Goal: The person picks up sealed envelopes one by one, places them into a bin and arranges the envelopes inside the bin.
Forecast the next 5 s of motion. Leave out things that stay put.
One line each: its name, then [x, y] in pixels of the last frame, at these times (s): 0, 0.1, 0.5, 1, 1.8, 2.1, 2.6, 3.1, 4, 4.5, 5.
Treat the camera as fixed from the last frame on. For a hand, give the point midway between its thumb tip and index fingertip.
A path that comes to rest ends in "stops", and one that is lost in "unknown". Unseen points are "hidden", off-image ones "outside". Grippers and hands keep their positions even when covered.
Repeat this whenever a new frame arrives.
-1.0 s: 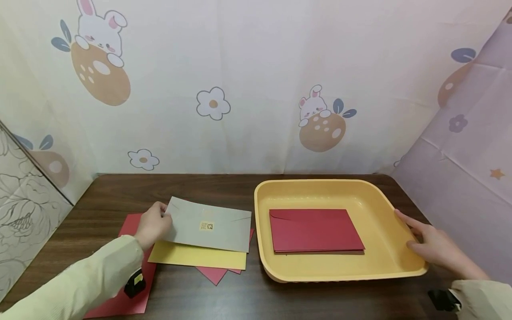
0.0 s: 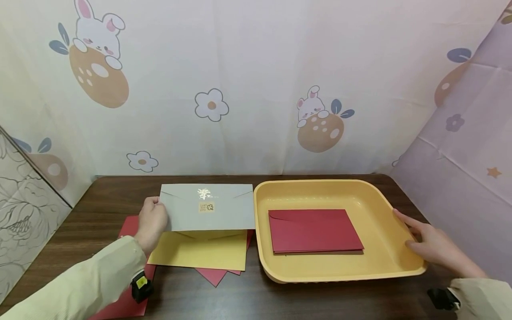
gray envelope with gold sticker: [207, 207] [206, 203] [221, 202] [250, 211] [280, 216] [290, 217] [311, 217] [316, 219] [314, 226] stops
left hand: [165, 204] [164, 201] [180, 200] [210, 205] [248, 211] [258, 211] [281, 211] [289, 212] [281, 216] stops

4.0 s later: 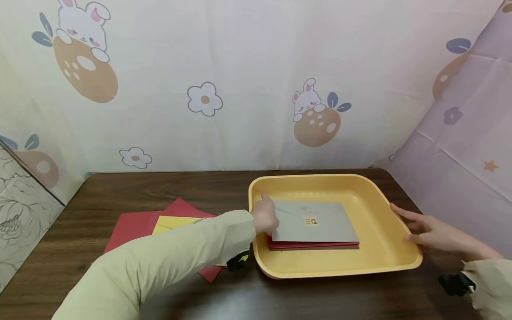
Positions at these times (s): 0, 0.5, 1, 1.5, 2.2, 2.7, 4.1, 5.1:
yellow envelope: [172, 223] [172, 223] [172, 223] [172, 223] [172, 223] [195, 241] stops
left hand: [277, 211] [279, 213] [278, 212] [252, 215] [210, 225] [194, 231] [176, 236] [161, 224]

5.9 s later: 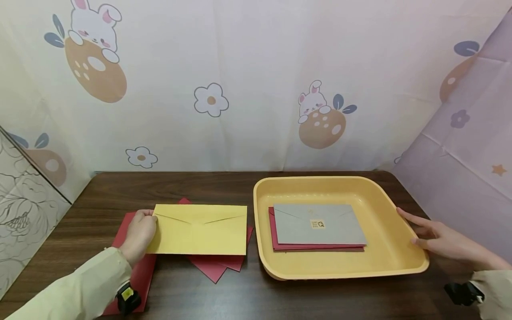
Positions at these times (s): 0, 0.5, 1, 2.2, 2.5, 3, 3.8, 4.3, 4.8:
yellow envelope: [198, 229] [211, 224] [234, 219] [290, 215] [309, 215] [319, 218] [319, 224] stops
left hand: [160, 216] [173, 212] [196, 208] [260, 201] [277, 198] [291, 200] [282, 204] [270, 192] [238, 201]

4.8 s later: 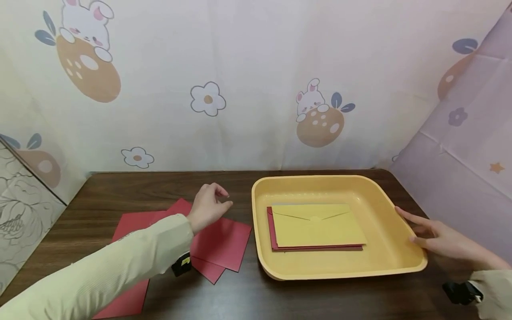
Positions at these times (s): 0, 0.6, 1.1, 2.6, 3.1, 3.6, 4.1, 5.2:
red envelope: [216, 241] [216, 241] [203, 242] [199, 238] [198, 240] [201, 237] [203, 230] [218, 210]
left hand: [236, 202] [214, 220] [203, 230] [190, 231] [182, 236] [179, 236] [169, 218] [180, 205]

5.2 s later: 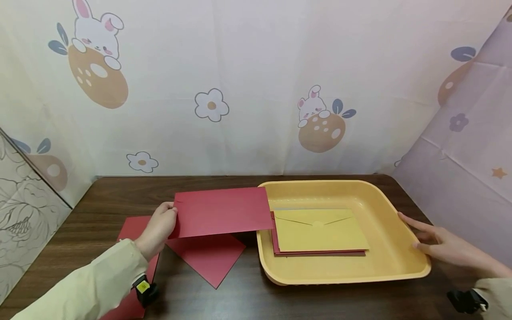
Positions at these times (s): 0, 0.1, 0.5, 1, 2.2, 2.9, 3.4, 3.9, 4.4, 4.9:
red envelope: [222, 212] [225, 210] [245, 209] [276, 210] [316, 224] [319, 227] stops
left hand: [183, 208] [187, 208] [205, 206] [237, 206] [286, 212] [288, 222] [281, 211] [281, 207] [270, 201] [229, 209]

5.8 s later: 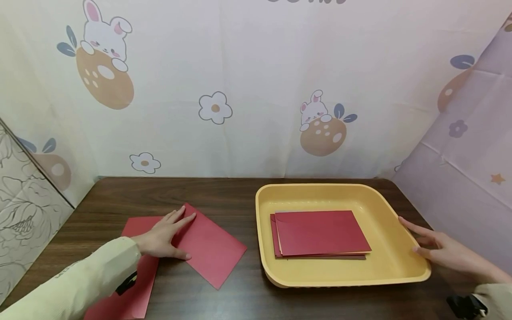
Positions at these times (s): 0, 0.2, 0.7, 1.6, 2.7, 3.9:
red envelope: [203, 244] [207, 238] [210, 234] [207, 232] [209, 229] hidden
left hand: [201, 237] [203, 236] [208, 236] [186, 232] [186, 228] unknown

